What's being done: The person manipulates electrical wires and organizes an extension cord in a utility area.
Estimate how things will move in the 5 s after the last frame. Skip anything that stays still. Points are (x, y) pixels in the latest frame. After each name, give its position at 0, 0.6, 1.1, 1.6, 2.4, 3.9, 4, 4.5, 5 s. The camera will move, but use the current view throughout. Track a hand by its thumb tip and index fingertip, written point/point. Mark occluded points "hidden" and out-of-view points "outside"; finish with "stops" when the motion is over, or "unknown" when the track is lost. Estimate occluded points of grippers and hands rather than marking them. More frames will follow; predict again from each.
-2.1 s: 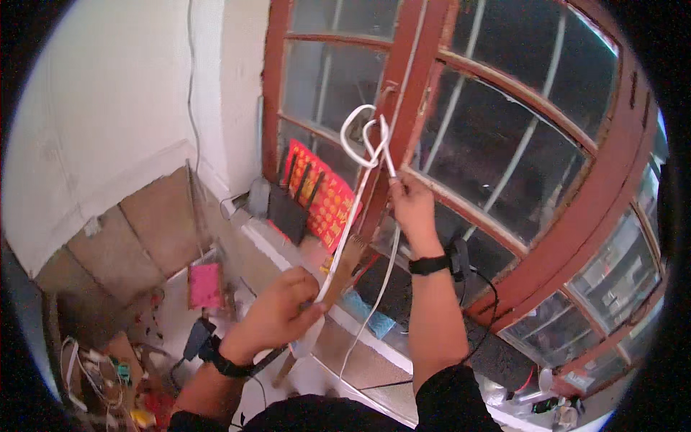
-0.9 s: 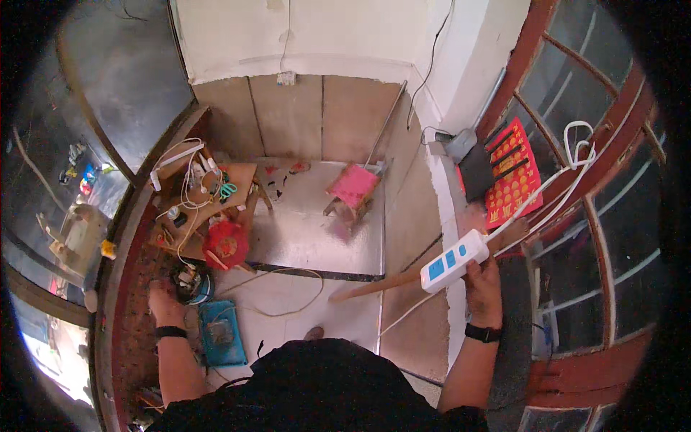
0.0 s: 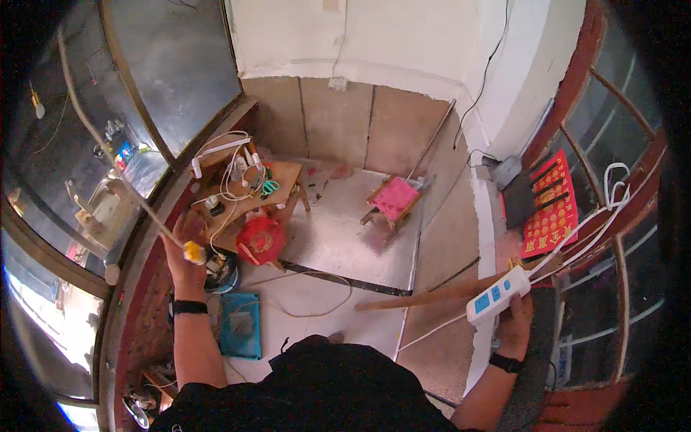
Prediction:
white power strip with blue sockets: (498, 296) (523, 338) (608, 305) (606, 283) (586, 276) (515, 265) (514, 261) (502, 202) (502, 202)
yellow and white plug with cord: (193, 253) (469, 283) (558, 281) (598, 264) (588, 271) (522, 258) (520, 251) (511, 186) (511, 186)
left hand: (164, 234)/(181, 222) (397, 267)/(401, 263) (556, 284)/(568, 271) (617, 273)/(626, 259) (594, 285)/(610, 275) (295, 331)/(296, 328) (281, 338)/(282, 335) (252, 370)/(254, 368) (218, 370)/(222, 369)
right hand: (517, 295)/(517, 277) (545, 332)/(543, 304) (637, 299)/(628, 273) (639, 280)/(627, 256) (621, 265)/(607, 249) (555, 269)/(536, 242) (548, 267)/(528, 242) (477, 298)/(455, 288) (327, 327)/(328, 328)

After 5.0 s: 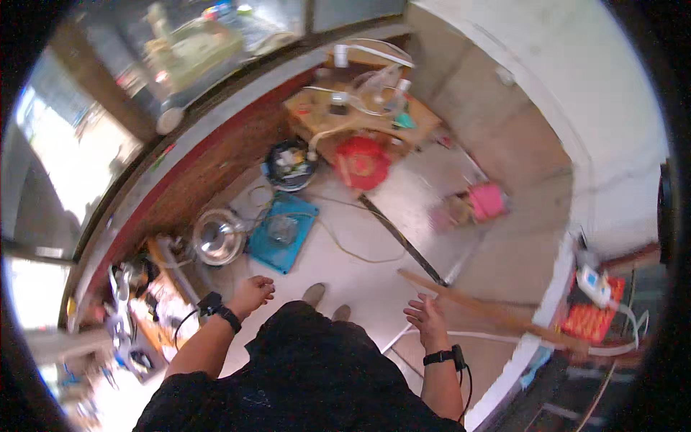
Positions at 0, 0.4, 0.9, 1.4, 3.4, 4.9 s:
left hand: (273, 288)/(273, 285) (251, 342)/(252, 340) (226, 375)/(228, 372) (190, 372)/(194, 369) (272, 303)/(271, 299) outside
right hand: (430, 299)/(421, 297) (374, 279)/(373, 279) (319, 284)/(323, 282) (248, 300)/(254, 297) (295, 428)/(290, 422) (217, 429)/(216, 421)

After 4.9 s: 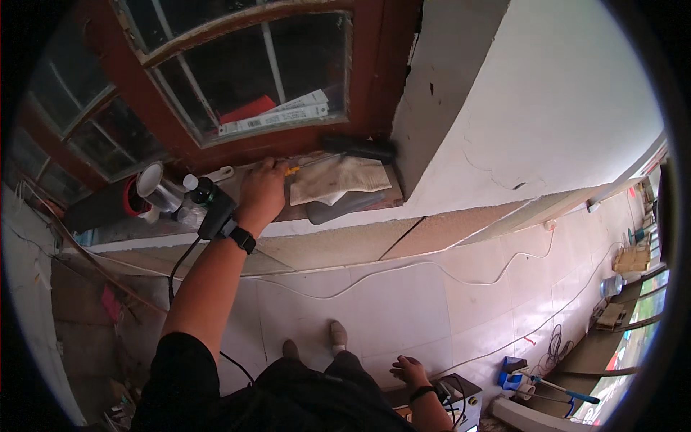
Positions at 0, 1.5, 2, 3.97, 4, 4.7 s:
screwdriver with black and yellow handle: (289, 171) (161, 407) (128, 392) (97, 392) stops
left hand: (276, 182)/(284, 168) (151, 406)/(156, 403) (114, 394)/(116, 390) (94, 385)/(100, 391) stops
right hand: (400, 357)/(398, 359) (170, 382)/(176, 377) (133, 383)/(140, 381) (93, 397)/(98, 399) (93, 397)/(98, 399) (88, 392)/(92, 392)

